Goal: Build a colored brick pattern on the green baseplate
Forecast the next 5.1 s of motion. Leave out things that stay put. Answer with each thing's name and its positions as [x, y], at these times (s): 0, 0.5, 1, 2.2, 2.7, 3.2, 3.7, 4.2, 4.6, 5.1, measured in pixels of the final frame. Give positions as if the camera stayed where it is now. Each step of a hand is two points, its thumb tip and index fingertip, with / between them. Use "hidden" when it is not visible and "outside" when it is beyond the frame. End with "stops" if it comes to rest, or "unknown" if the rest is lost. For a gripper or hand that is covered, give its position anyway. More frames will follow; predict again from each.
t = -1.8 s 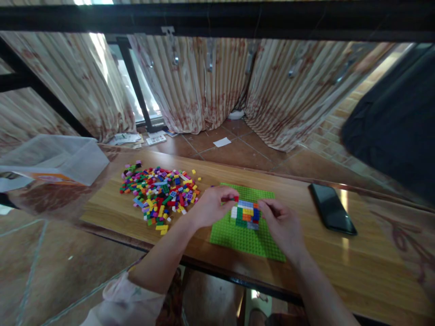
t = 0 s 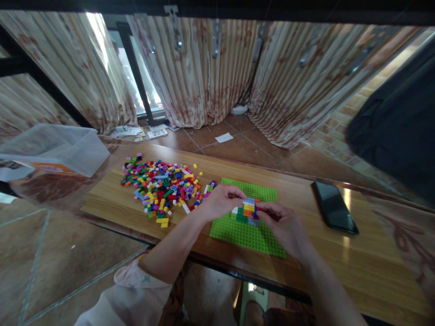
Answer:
small green brick: hidden hidden hidden hidden hidden hidden hidden [251, 203] [253, 203] [258, 215]
left hand: [242, 205]/[247, 202] [241, 205]/[246, 204] [239, 204]/[244, 204] [237, 206]/[243, 208] [237, 206]/[244, 207] [236, 205]/[242, 206] [244, 201]/[249, 199] [251, 204]/[255, 199] [255, 204]/[257, 201] [238, 197]/[243, 196]
right hand: [258, 212]/[254, 207] [258, 212]/[253, 208] [254, 215]/[248, 213] [257, 213]/[253, 214] [254, 213]/[251, 215] [253, 212]/[250, 213] [266, 202]/[262, 201] [254, 209]/[251, 204] [259, 207]/[255, 206] [260, 215]/[256, 218]

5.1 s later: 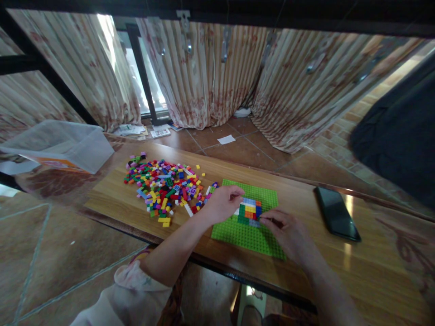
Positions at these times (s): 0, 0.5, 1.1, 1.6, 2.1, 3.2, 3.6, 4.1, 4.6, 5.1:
small lilac brick: hidden hidden hidden hidden hidden hidden [228, 185] [256, 202] [264, 213] [258, 219]
left hand: [240, 199]/[245, 199] [239, 200]/[244, 202] [236, 199]/[242, 199] [196, 193]/[201, 195] [194, 196]/[203, 197] [213, 187]/[217, 189] [227, 191]/[232, 189] [257, 206]/[258, 198] [244, 194]/[248, 192] [240, 196]/[245, 195]
right hand: [262, 219]/[258, 221] [259, 217]/[258, 220] [263, 212]/[265, 218] [272, 206]/[272, 211] [267, 207]/[266, 212] [264, 209]/[263, 212] [264, 208]/[262, 210] [258, 204]/[253, 201] [264, 213]/[262, 214] [258, 217]/[257, 218]

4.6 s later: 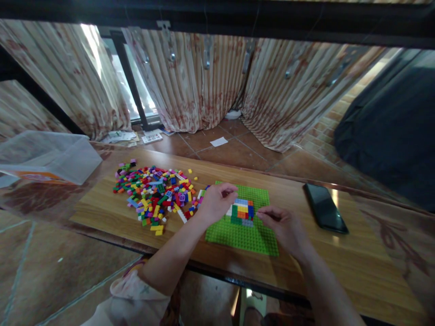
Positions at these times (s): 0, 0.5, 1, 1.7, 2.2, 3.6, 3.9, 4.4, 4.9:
small lilac brick: [257, 214] [252, 220] [252, 221] [252, 221] [250, 221] hidden hidden hidden hidden
left hand: [237, 196]/[240, 193] [233, 198]/[238, 197] [232, 199]/[238, 200] stops
right hand: [257, 213]/[255, 215] [252, 218]/[250, 219] [252, 218]/[252, 218] [251, 217]/[252, 219] [251, 217]/[253, 220] [272, 218]/[266, 217] [282, 251]/[276, 246] [288, 270]/[279, 262] [289, 274]/[278, 262]

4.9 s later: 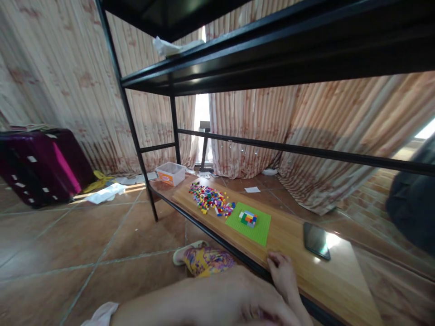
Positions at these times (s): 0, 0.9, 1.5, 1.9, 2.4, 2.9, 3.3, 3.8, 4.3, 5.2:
lime green brick: hidden hidden hidden hidden hidden [229, 205] [232, 206] [228, 202] [255, 226] [253, 222]
left hand: [273, 316]/outside [211, 211]/[216, 210] [214, 208]/[217, 211] [215, 206]/[217, 208] [213, 212]/[215, 214] [213, 209]/[217, 209] [208, 207]/[205, 198] [214, 203]/[210, 195] [226, 215]/[228, 205] [239, 227]/[250, 221]
right hand: [271, 258]/[268, 256] [272, 267]/[274, 265] [271, 271]/[275, 266] [269, 270]/[273, 268] [233, 232]/[232, 233] [229, 208]/[228, 209] [232, 206]/[231, 205] [227, 203]/[227, 202] [252, 224]/[258, 230] [251, 222]/[255, 223]

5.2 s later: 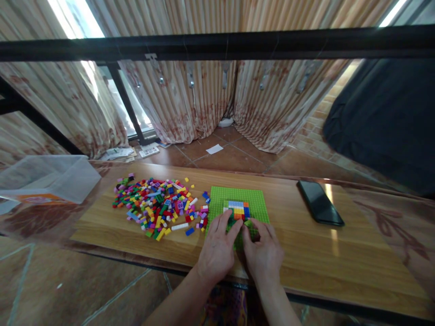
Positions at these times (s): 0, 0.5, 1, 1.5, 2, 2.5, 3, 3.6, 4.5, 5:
left hand: [228, 240]/[241, 221] [228, 240]/[239, 221] [227, 241]/[243, 223] [227, 241]/[244, 223] [230, 240]/[244, 223] [227, 238]/[243, 220] [213, 254]/[220, 238] [206, 261]/[216, 246] [160, 239]/[162, 231] [164, 234]/[170, 228]
right hand: [246, 226]/[249, 220] [244, 226]/[248, 221] [245, 226]/[252, 219] [251, 227]/[248, 222] [251, 227]/[246, 223] [253, 233]/[245, 219] [280, 245]/[274, 239] [284, 237]/[281, 236] stops

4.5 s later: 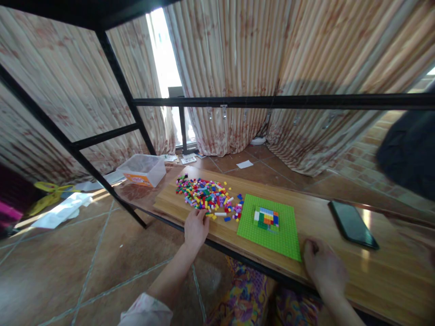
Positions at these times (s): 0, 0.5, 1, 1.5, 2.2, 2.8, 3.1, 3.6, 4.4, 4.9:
dark green brick: hidden hidden hidden hidden [238, 228] [261, 260] [268, 247] [278, 231] [267, 225] [266, 224]
yellow brick piece: hidden hidden hidden hidden [233, 223] [257, 254] [250, 251] [215, 211] hidden hidden
left hand: [207, 218]/[208, 213] [210, 215]/[213, 213] [212, 214]/[216, 212] [208, 209]/[210, 208] [238, 225]/[237, 225] [265, 259]/[262, 256] [255, 250]/[252, 250] [215, 214]/[218, 211] stops
right hand: [310, 243]/[307, 244] [309, 242]/[306, 242] [309, 242]/[306, 242] [310, 242]/[306, 241] [310, 241]/[306, 241] [262, 259]/[257, 253] [273, 251]/[270, 251] [278, 234]/[276, 231] [270, 226]/[268, 226] [270, 227]/[265, 226]

